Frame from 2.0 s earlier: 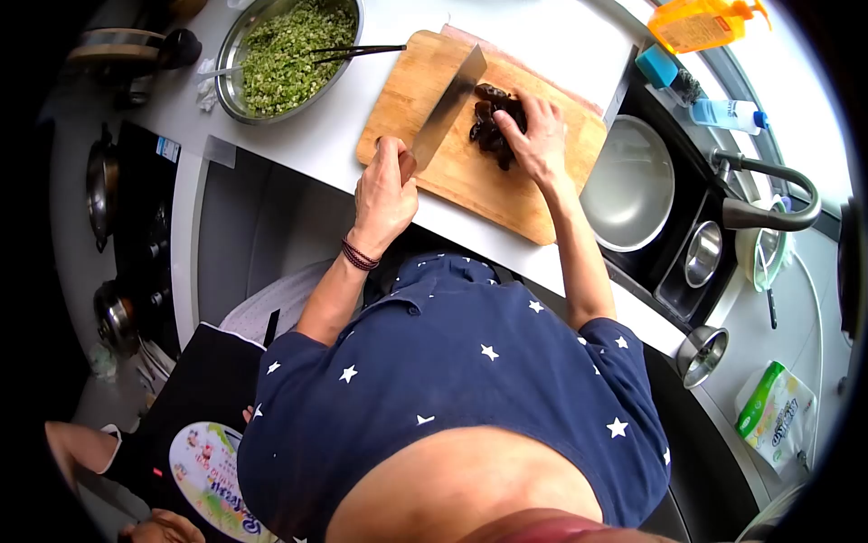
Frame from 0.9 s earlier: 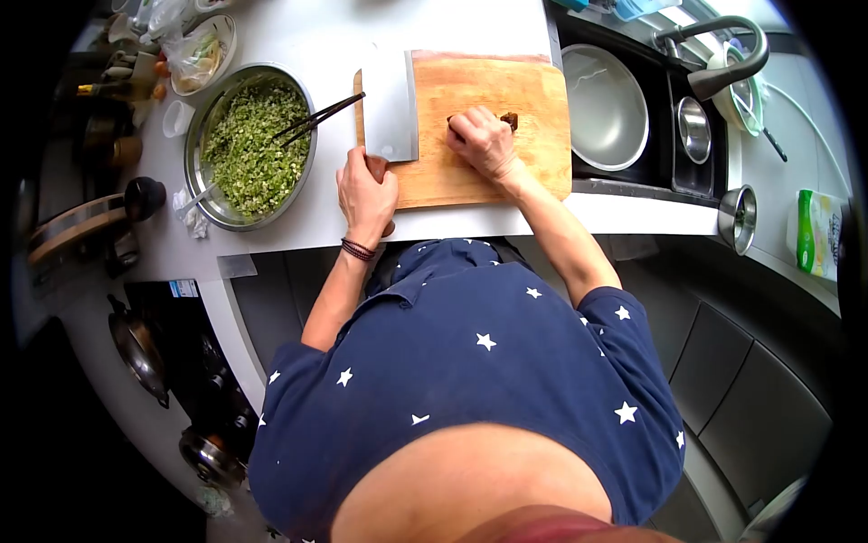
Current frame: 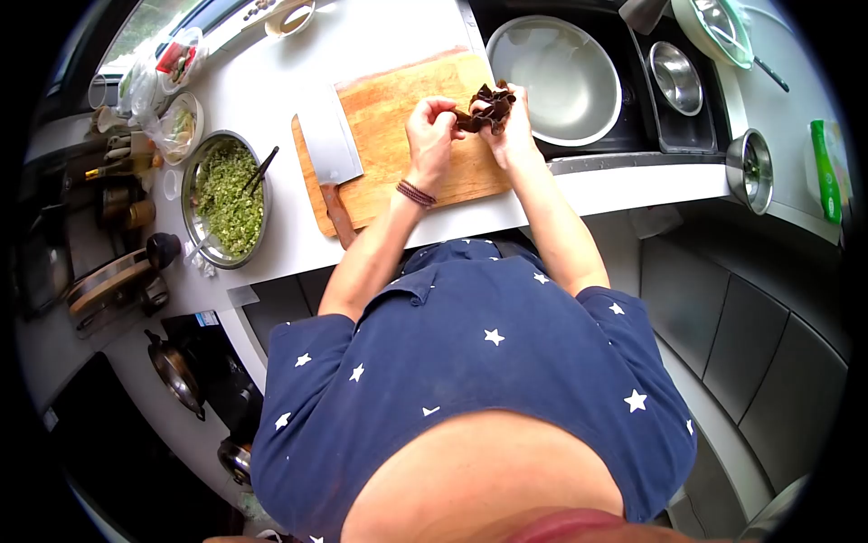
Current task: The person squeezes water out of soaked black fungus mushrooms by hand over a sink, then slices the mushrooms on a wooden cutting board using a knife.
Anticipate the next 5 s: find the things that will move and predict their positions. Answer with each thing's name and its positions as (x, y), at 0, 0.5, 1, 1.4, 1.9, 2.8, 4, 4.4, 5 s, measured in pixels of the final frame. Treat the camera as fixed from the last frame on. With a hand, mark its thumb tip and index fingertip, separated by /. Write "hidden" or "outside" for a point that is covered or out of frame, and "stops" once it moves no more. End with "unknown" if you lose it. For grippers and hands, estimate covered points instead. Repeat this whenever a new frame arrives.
bunch of black fungus mushrooms: (488, 109) hidden hidden hidden hidden (578, 55) hidden hidden hidden
left hand: (451, 113)/(457, 107) (477, 52)/(484, 43) (659, 35)/(653, 39) (694, 6)/(680, 16) outside/(652, 3) (586, 22)/(593, 25) (556, 11)/outside (554, 7)/outside (599, 23)/outside
right hand: (514, 81)/(494, 85) (492, 42)/(471, 51) (650, 25)/(626, 11) (672, 15)/(647, 5) outside (590, 31)/(572, 21) (584, 30)/(572, 12) (584, 23)/(558, 4) (619, 42)/(602, 21)

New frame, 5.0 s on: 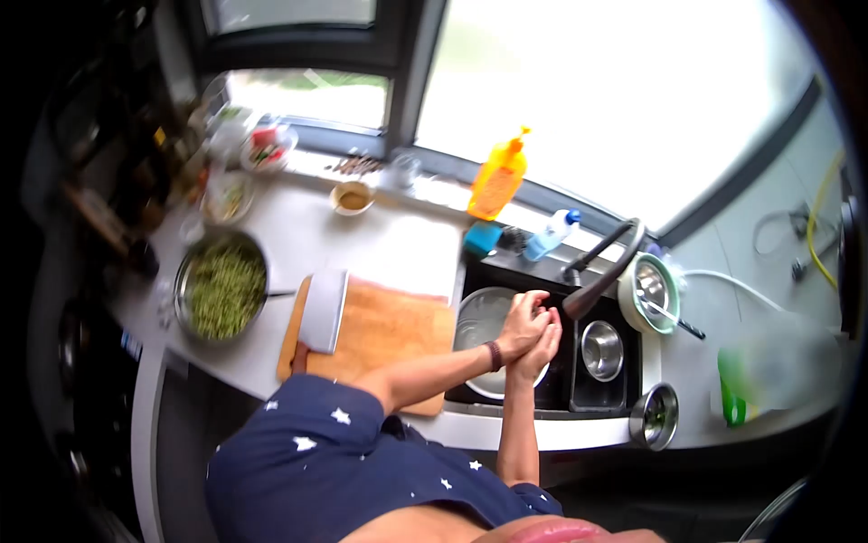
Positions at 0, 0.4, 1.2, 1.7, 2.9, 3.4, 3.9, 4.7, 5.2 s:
bunch of black fungus mushrooms: hidden hidden hidden (533, 334) hidden (389, 336) (376, 332) (376, 332) (378, 350)
left hand: (544, 309)/(544, 289) (546, 324)/(559, 316) (560, 346)/(552, 352) (557, 308)/(549, 319) (471, 334)/(459, 332) (403, 341)/(398, 305) (322, 348)/(321, 338) (350, 310)/(345, 306) (300, 354)/(294, 340)
right hand: (553, 324)/(548, 307) (561, 328)/(560, 310) (546, 335)/(534, 331) (552, 334)/(535, 326) (517, 358)/(513, 354) (409, 311)/(403, 306) (421, 324)/(422, 305) (400, 304)/(408, 294) (344, 323)/(353, 311)

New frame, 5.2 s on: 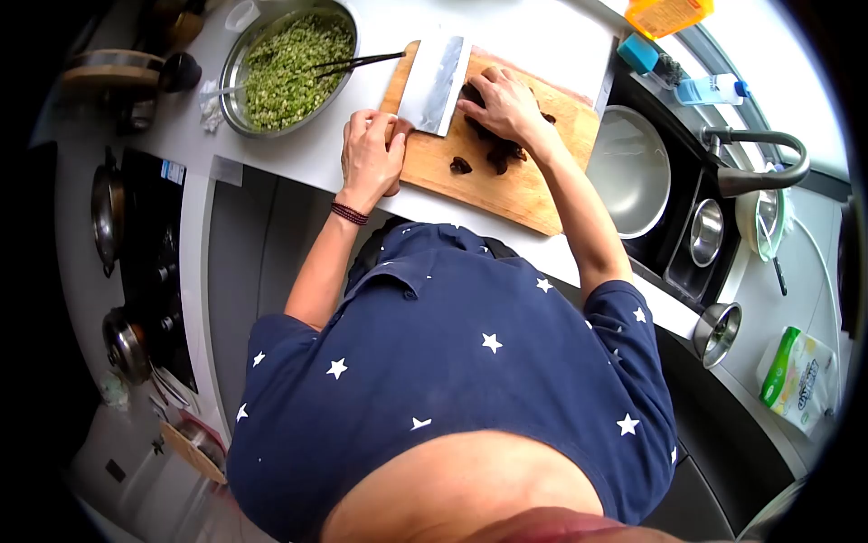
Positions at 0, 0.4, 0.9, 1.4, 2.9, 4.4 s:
cleaver with wooden handle: (430, 92) (430, 94) (424, 110) (411, 110) (403, 111) (480, 146)
left hand: (399, 137)/(392, 119) (410, 152)/(392, 120) (386, 169)/(376, 148) (380, 178)/(371, 156) (384, 176)/(369, 151) (499, 217)/(481, 202)
right hand: (463, 101)/(475, 87) (485, 135)/(483, 109) (466, 173)/(461, 164) (477, 74)/(477, 70) (512, 116)/(524, 108) (483, 149)/(482, 114)

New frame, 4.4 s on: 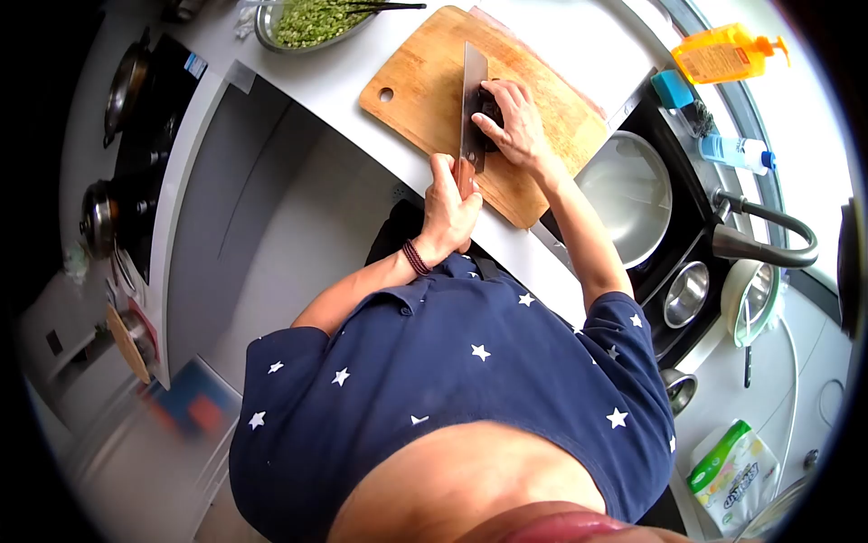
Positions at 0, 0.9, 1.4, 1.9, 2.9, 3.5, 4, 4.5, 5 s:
cleaver with wooden handle: (472, 114) (433, 74) (467, 81) (448, 72) (476, 92) (474, 89) (475, 95) (446, 79) (478, 100)
bunch of black fungus mushrooms: (491, 114) (494, 104) (507, 111) (489, 117) (494, 130) (495, 127) (500, 120) (492, 123) (512, 132)
left hand: (469, 189)/(454, 166) (415, 135)/(407, 112) (435, 146)/(432, 122) (426, 135)/(416, 119) (432, 133)/(423, 122) (428, 133)/(420, 121) (438, 142)/(427, 131) (421, 127)/(406, 121) (433, 142)/(428, 128)
right hand: (474, 117)/(485, 85) (475, 110)/(466, 95) (492, 105)/(497, 84) (479, 111)/(474, 103) (476, 121)/(470, 112) (471, 118)/(469, 107) (488, 110)/(493, 107) (469, 117)/(467, 112) (472, 120)/(468, 104)

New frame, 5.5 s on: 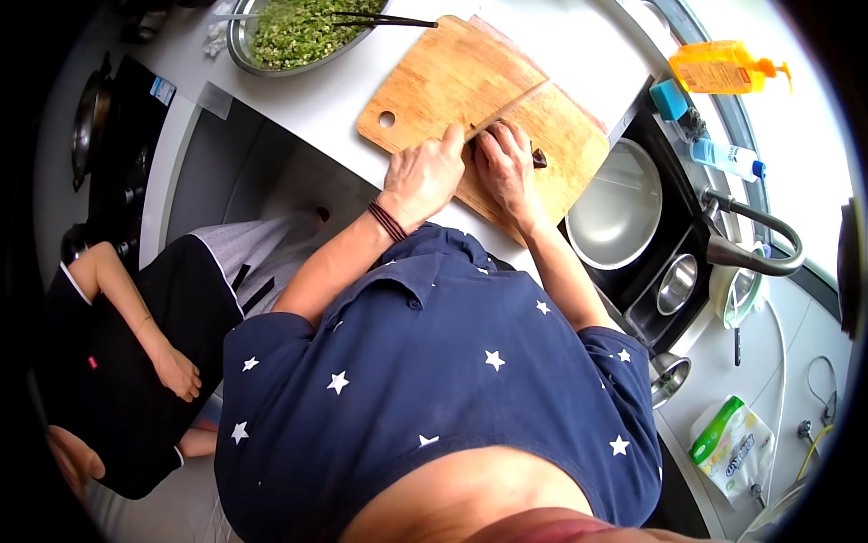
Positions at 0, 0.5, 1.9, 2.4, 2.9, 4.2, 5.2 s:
bunch of black fungus mushrooms: (507, 149) (509, 148) (496, 138) (503, 147) (490, 145) (489, 150) (488, 140)
left hand: (452, 156)/(445, 143) (448, 167)/(441, 156) (458, 149)/(445, 140) (454, 145)/(442, 137) (455, 145)/(443, 138) (444, 175)/(437, 162) (464, 159)/(453, 148)

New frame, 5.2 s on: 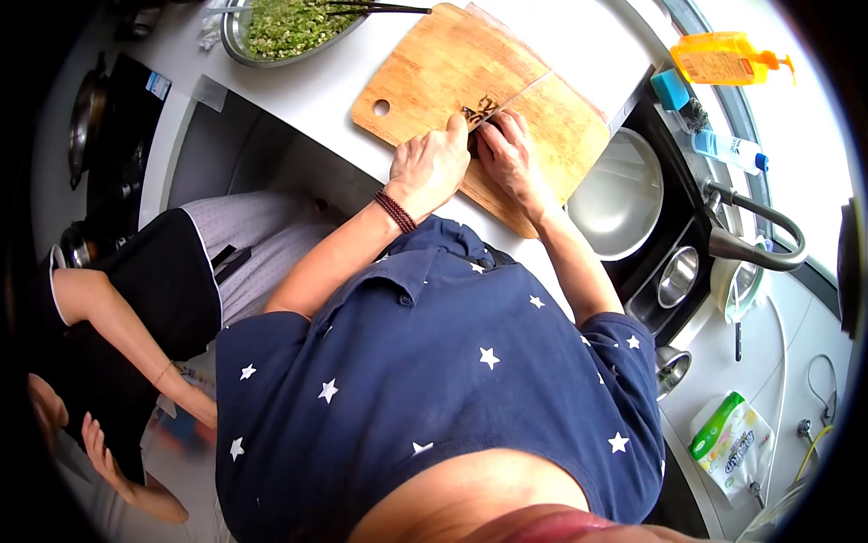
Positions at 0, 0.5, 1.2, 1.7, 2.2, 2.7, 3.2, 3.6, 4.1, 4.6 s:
cleaver with wooden handle: (505, 105) (479, 85) (501, 115) (502, 111) (496, 117) (496, 104) (502, 114) (507, 110) (490, 93) (502, 115)
left hand: (459, 146)/(448, 136) (445, 132)/(431, 125) (448, 164)/(440, 148) (449, 159)/(441, 145) (442, 163)/(437, 151) (457, 141)/(448, 131) (447, 159)/(440, 144) (458, 148)/(449, 135) (448, 136)/(440, 125) (453, 159)/(445, 147)

